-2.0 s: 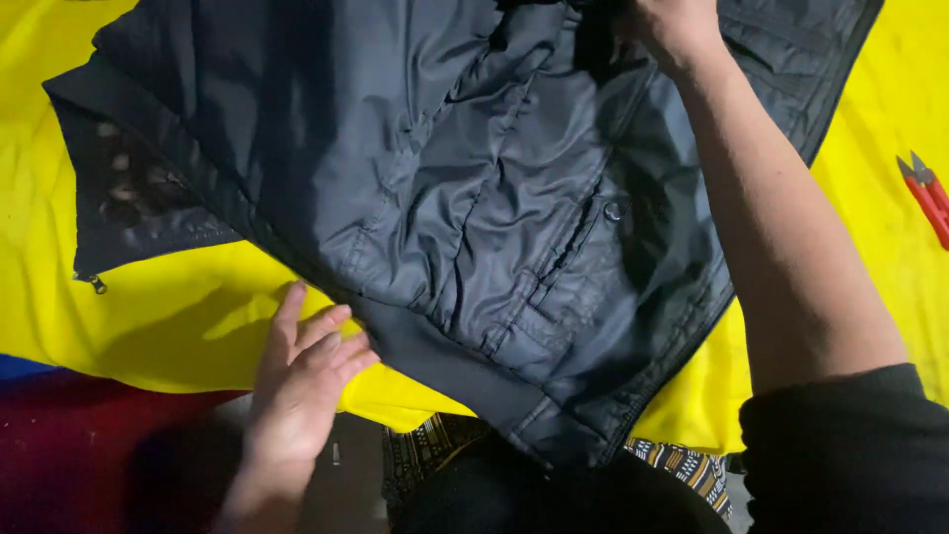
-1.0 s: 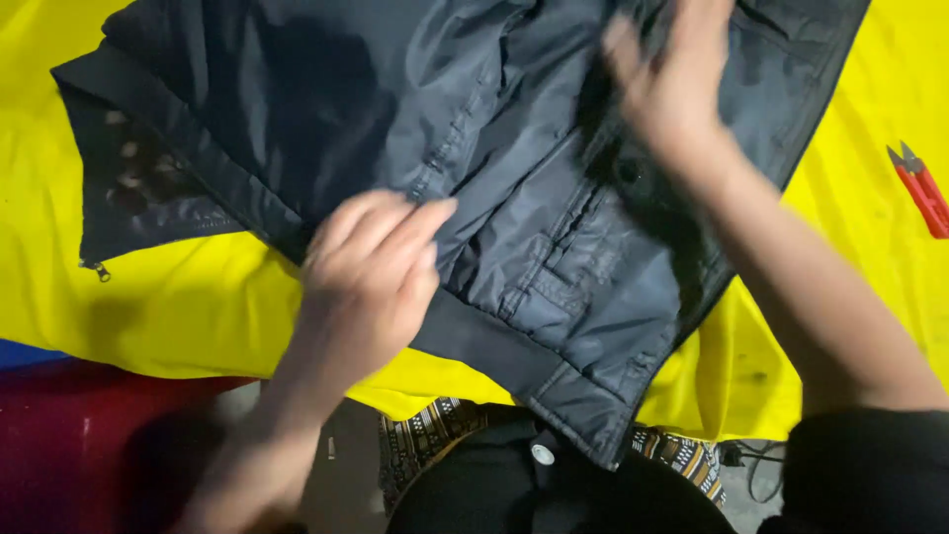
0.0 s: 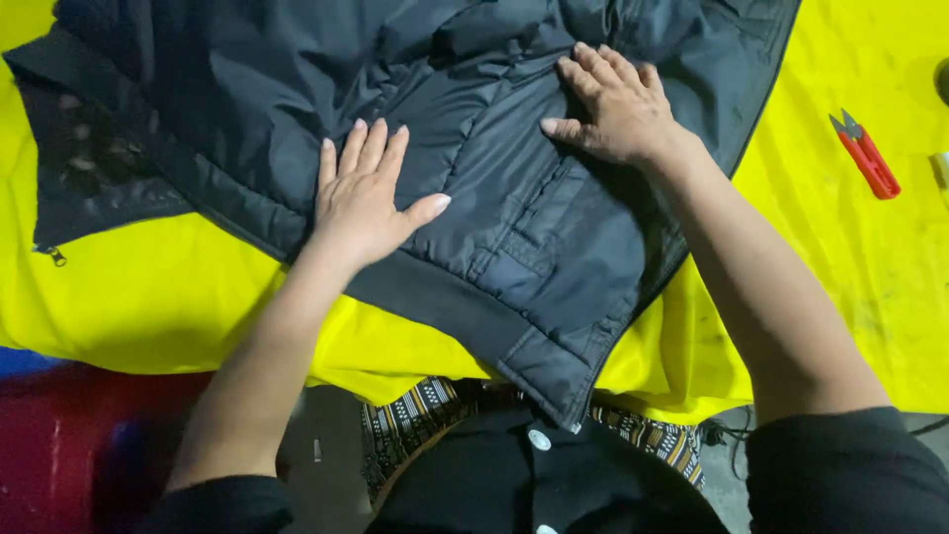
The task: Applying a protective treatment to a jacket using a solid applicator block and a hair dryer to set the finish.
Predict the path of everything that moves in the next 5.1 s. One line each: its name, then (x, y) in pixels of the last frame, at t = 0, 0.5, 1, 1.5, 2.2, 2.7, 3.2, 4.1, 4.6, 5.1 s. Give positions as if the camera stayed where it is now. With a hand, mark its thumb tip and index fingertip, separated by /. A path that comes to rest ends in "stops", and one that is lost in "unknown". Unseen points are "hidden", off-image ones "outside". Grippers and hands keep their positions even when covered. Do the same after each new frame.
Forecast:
black padded jacket: (452, 148) (414, 149) (401, 144) (443, 145) (469, 142) (475, 155) (458, 174) (453, 178) (445, 164) (424, 154)
cloth-tipped applicator stick: hidden hidden hidden outside outside outside (666, 225) (707, 251) (729, 191) (650, 257)
left hand: (451, 203)/(411, 133) (504, 334)/(500, 259) (509, 333)/(504, 261) (494, 307)/(467, 242) (539, 415)/(617, 343) (603, 382)/(635, 326) (596, 241)/(625, 192) (584, 228)/(616, 182) (569, 222)/(591, 160) (527, 210)/(542, 149)
right hand: (542, 129)/(556, 60) (453, 121)/(446, 68) (421, 123)/(420, 70) (590, 153)/(590, 105) outside outside (686, 250)/(660, 219) (726, 293)/(692, 259) (746, 226)/(718, 187) (684, 253)/(654, 222)

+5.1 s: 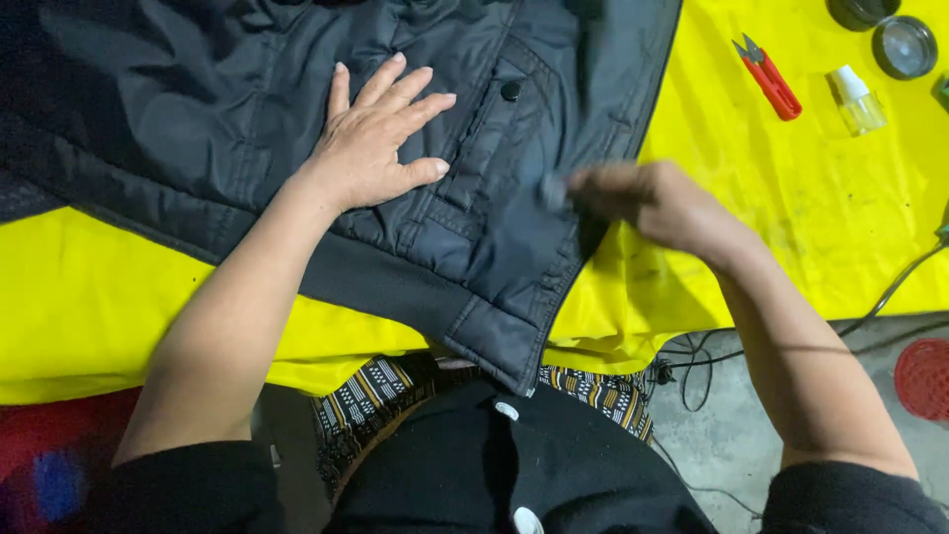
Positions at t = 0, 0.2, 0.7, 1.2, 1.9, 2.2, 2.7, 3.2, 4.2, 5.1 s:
black padded jacket: (319, 111) (311, 116) (298, 112) (390, 127) (394, 127) (390, 130) (374, 152) (368, 133) (351, 133) (393, 124)
cloth-tipped applicator stick: (566, 191) (569, 127) (533, 132) (470, 149) (489, 43) (424, 169) (400, 93) (384, 41) (349, 190) (445, 133)
left hand: (443, 165)/(452, 97) (437, 162)/(447, 98) (409, 148)/(426, 91) (382, 148)/(385, 83) (383, 151)/(383, 86) (380, 150)/(383, 87) (362, 125)/(342, 47) (380, 158)/(318, 35) (289, 90)/(270, 11) (388, 139)/(390, 78)
right hand: (606, 191)/(574, 162) (590, 173)/(551, 147) (564, 178)/(527, 144) (521, 170)/(483, 143) (521, 89)/(490, 66) (478, 140)/(456, 132) (459, 120)/(421, 103) (435, 74)/(401, 55) (399, 190)/(359, 181) (475, 153)/(439, 135)

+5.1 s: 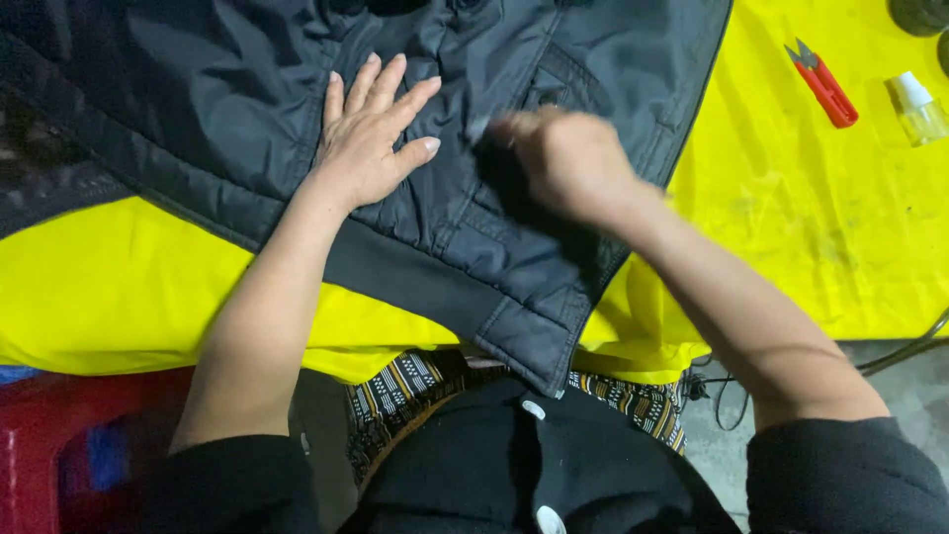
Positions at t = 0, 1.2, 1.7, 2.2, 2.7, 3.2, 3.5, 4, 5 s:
black padded jacket: (437, 126) (431, 84) (440, 80) (448, 73) (445, 46) (433, 49) (426, 45) (425, 35) (437, 44)
cloth-tipped applicator stick: (492, 135) outside outside (628, 7) (612, 27) (494, 73) (464, 86) (492, 36) (507, 65)
right hand: (516, 156)/(482, 137) outside outside (615, 32)/(630, 21) (621, 31)/(599, 7) (514, 84)/(490, 65) (491, 75)/(461, 60) (504, 13)/(488, 4) (520, 97)/(493, 77)

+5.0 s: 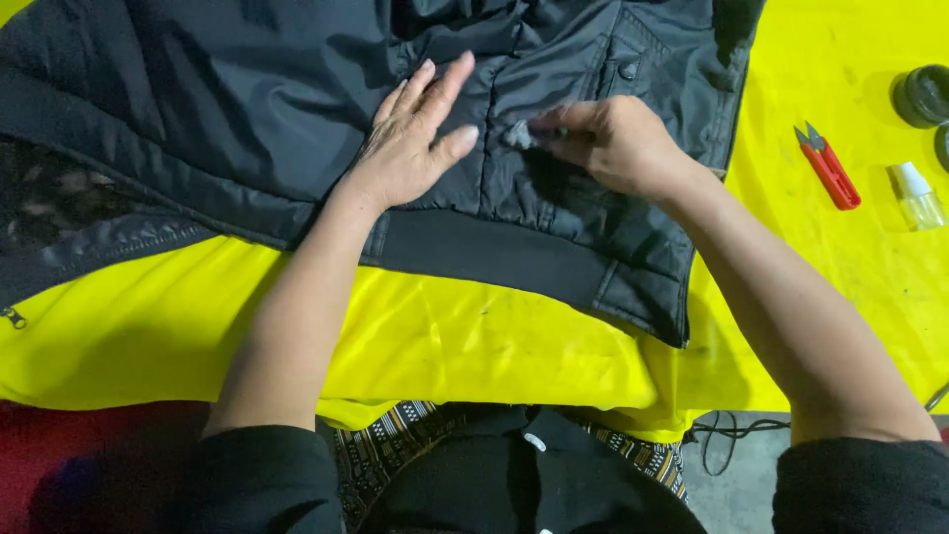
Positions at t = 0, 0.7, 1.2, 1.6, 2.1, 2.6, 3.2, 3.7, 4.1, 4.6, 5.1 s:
black padded jacket: (467, 111) (472, 129) (488, 129) (485, 137) (487, 134) (483, 138) (443, 128) (434, 127) (437, 120) (433, 120) (427, 125)
cloth-tipped applicator stick: (534, 136) (526, 219) (622, 260) (609, 255) (618, 241) (675, 260) (694, 259) (696, 187) (662, 205) (639, 153) (577, 206)
left hand: (471, 136)/(469, 65) (470, 146)/(488, 100) (485, 149)/(492, 99) (512, 182)/(489, 100) (498, 176)/(490, 100) (498, 177)/(490, 98) (560, 210)/(560, 146) (556, 207)/(548, 141) (557, 208)/(548, 142) (556, 208)/(548, 143) (541, 230)/(549, 142)
right hand: (544, 167)/(519, 145) (538, 224)/(510, 206) (626, 252)/(589, 247) (624, 251)/(591, 244) (645, 243)/(606, 233) (695, 268)/(656, 247) (723, 252)/(689, 230) (705, 210)/(682, 179) (675, 214)/(647, 189) (646, 193)/(622, 164) (599, 214)/(572, 192)

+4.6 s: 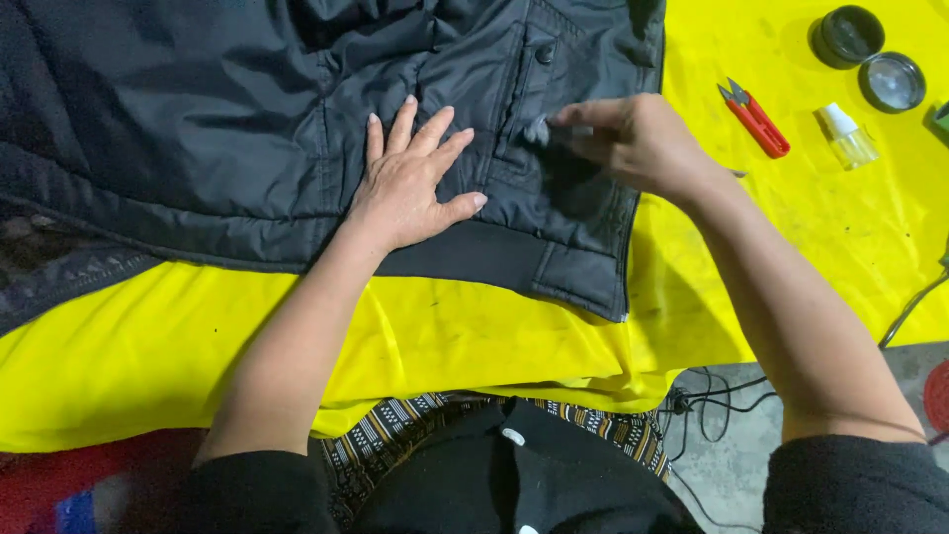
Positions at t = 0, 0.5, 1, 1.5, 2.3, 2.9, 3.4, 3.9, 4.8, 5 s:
cloth-tipped applicator stick: (552, 132) (502, 191) (535, 163) (602, 134) (649, 151) (637, 56) (586, 40) (543, 32) (461, 169) (459, 148)
left hand: (482, 195)/(470, 134) (474, 219)/(470, 133) (487, 229)/(484, 143) (490, 219)/(482, 147) (491, 220)/(483, 145) (489, 218)/(481, 146) (490, 216)/(482, 146) (487, 215)/(477, 139) (416, 154)/(372, 64) (389, 142)/(359, 61)
right hand: (564, 170)/(538, 144) (523, 195)/(495, 178) (564, 143)/(538, 121) (620, 125)/(599, 107) (671, 139)/(649, 127) (641, 92)/(623, 69) (604, 66)/(579, 42) (567, 47)/(539, 29) (476, 154)/(454, 145) (471, 167)/(447, 149)

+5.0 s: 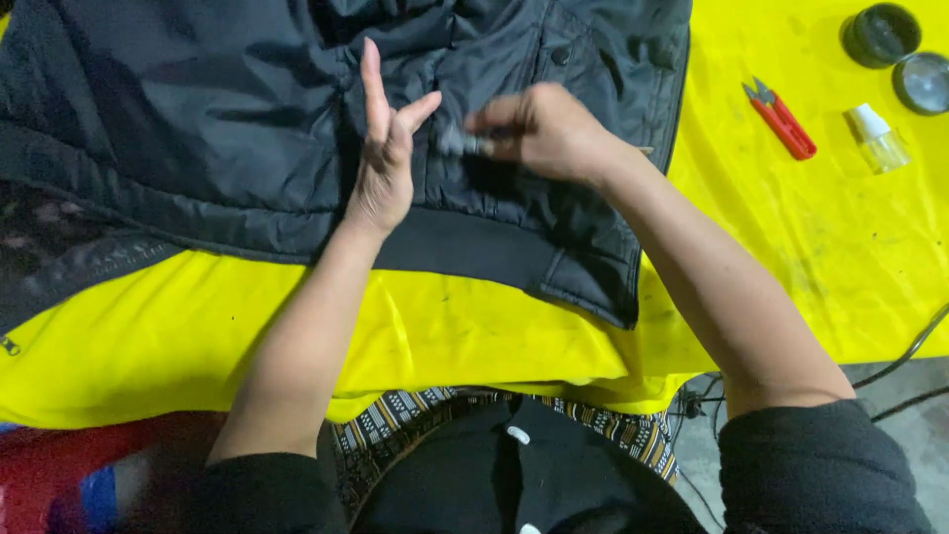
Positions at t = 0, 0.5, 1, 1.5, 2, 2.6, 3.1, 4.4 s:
black padded jacket: (348, 126) (356, 127) (374, 117) (372, 115) (368, 108) (374, 118) (370, 118) (355, 118)
cloth-tipped applicator stick: (472, 144) (464, 213) (545, 212) (587, 178) outside (936, 19) outside outside
small clear spray bottle: (878, 139) (878, 139) (878, 139) (878, 139) (878, 139) (878, 139) (885, 145) (641, 52)
left hand: (401, 136)/(373, 54) (392, 124)/(405, 57) (485, 190)/(486, 126) (485, 192)/(483, 128) (493, 194)/(480, 126) (493, 192)/(482, 124) (488, 176)/(479, 125) (500, 192)/(471, 124)
right hand: (483, 162)/(459, 144) (471, 207)/(447, 201) (566, 210)/(538, 199) (595, 179)/(576, 166) (907, 35)/outside (910, 81)/(917, 31) (870, 111)/(883, 102) (645, 54)/(626, 13)

